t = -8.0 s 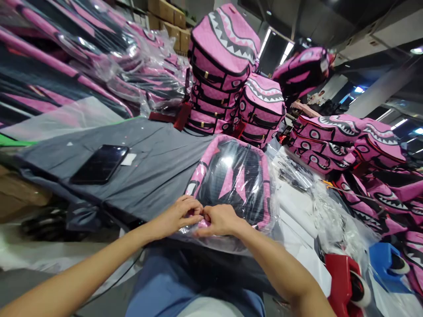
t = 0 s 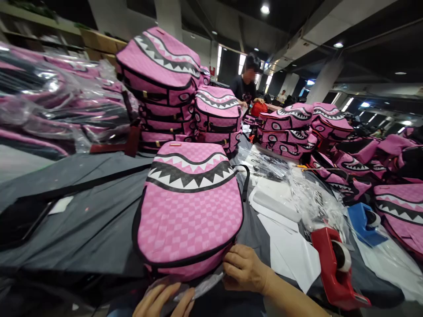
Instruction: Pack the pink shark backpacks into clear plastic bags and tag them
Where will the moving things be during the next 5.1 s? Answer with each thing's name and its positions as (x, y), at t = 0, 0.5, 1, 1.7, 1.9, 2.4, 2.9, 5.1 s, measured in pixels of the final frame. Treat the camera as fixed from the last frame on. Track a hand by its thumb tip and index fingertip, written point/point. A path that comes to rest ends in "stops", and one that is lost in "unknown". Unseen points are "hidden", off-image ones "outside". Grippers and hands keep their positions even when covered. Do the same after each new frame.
pink shark backpack: (190, 210) (192, 207) (186, 201) (187, 202) (189, 205) (189, 206) (189, 204) (180, 212)
white tissue wrapping sheet: (198, 287) (204, 282) (201, 264) (200, 272) (202, 275) (203, 279) (204, 278) (219, 270)
right hand: (224, 273)/(220, 273) (225, 271)/(224, 269) (221, 256)/(226, 250) (221, 253)/(218, 261) (221, 255)/(217, 259) (217, 260)/(221, 258) (215, 266)/(217, 265) (234, 241)/(230, 249)

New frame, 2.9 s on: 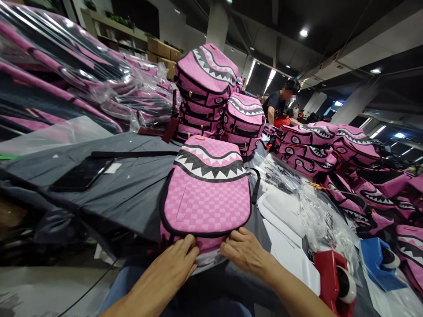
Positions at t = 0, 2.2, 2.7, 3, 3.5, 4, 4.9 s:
pink shark backpack: (208, 192) (199, 197) (205, 197) (205, 198) (205, 192) (213, 192) (213, 194)
white tissue wrapping sheet: (209, 260) (221, 259) (200, 274) (191, 267) (195, 259) (221, 262) (225, 259)
left hand: (187, 257)/(198, 254) (205, 270)/(203, 276) (185, 271)/(197, 269) (142, 264)/(169, 265) (161, 243)/(181, 253) (216, 263)/(233, 263) (233, 268)/(221, 276)
right hand: (220, 251)/(221, 252) (239, 235)/(233, 244) (195, 279)/(210, 262) (199, 280)/(213, 266) (203, 269)/(213, 267) (215, 257)/(218, 258) (228, 262)/(227, 247)

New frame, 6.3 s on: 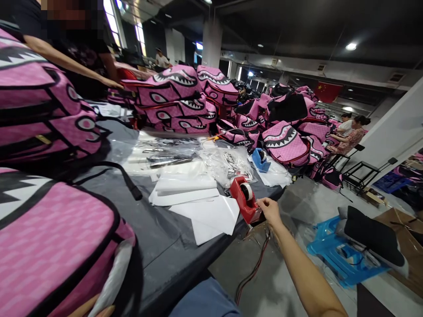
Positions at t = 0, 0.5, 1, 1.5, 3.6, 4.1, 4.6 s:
white tissue wrapping sheet: hidden (107, 298) (109, 284) (113, 280) hidden hidden hidden
white tissue wrapping sheet: hidden hidden hidden hidden (205, 219) (206, 215) (193, 213)
right hand: (257, 199)/(259, 206) (199, 250)/(201, 260) (115, 303)/(124, 309) outside/(95, 313) (152, 260)/(151, 258) (210, 211)/(212, 214) (197, 209)/(198, 212)

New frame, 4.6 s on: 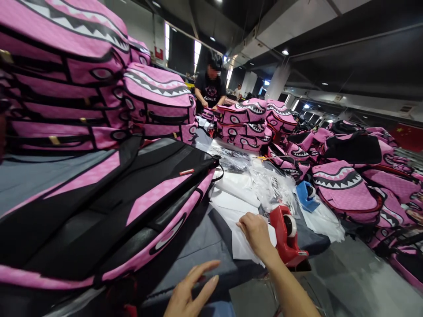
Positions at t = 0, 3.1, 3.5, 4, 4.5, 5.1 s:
pink shark backpack: (112, 220) (127, 205) (118, 211) (117, 212) (114, 213) (96, 220)
white tissue wrapping sheet: (239, 225) (106, 313) outside outside outside outside
black hang tag with white label: hidden (176, 285) outside outside outside hidden
left hand: (215, 273)/(220, 260) outside/(156, 301) outside (87, 309)/(106, 302) (120, 286)/(128, 287) (86, 306)/(111, 297)
right hand: (240, 222)/(240, 225) (119, 279)/(127, 291) (121, 283)/(123, 286) (127, 283)/(125, 288) (120, 275)/(125, 284) (98, 311)/(88, 308)

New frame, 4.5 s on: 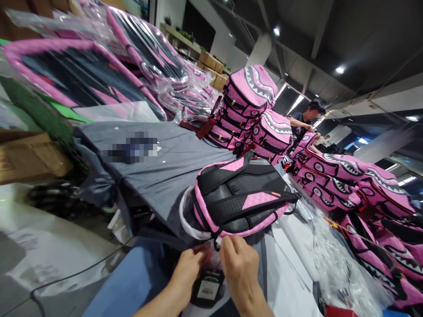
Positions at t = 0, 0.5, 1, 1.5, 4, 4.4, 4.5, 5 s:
white tissue wrapping sheet: (209, 282) (202, 259) (216, 256) (208, 267) hidden (216, 282) stops
right hand: (229, 239)/(223, 247) (210, 251)/(206, 243) (217, 250)/(221, 241) (211, 251)/(209, 249) outside (224, 253)/(223, 258) (224, 253)/(222, 256) (228, 252)/(224, 256)

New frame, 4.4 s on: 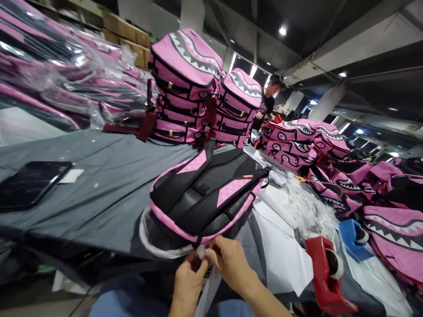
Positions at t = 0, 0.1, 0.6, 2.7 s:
pink shark backpack: (206, 195) (207, 193) (206, 195) (216, 184)
left hand: (212, 252)/(206, 250) (212, 253)/(206, 251) (202, 251)/(206, 253) (177, 143)/(173, 151)
right hand: (208, 250)/(208, 254) (209, 249)/(208, 252) (212, 248)/(209, 253) (184, 158)/(185, 159)

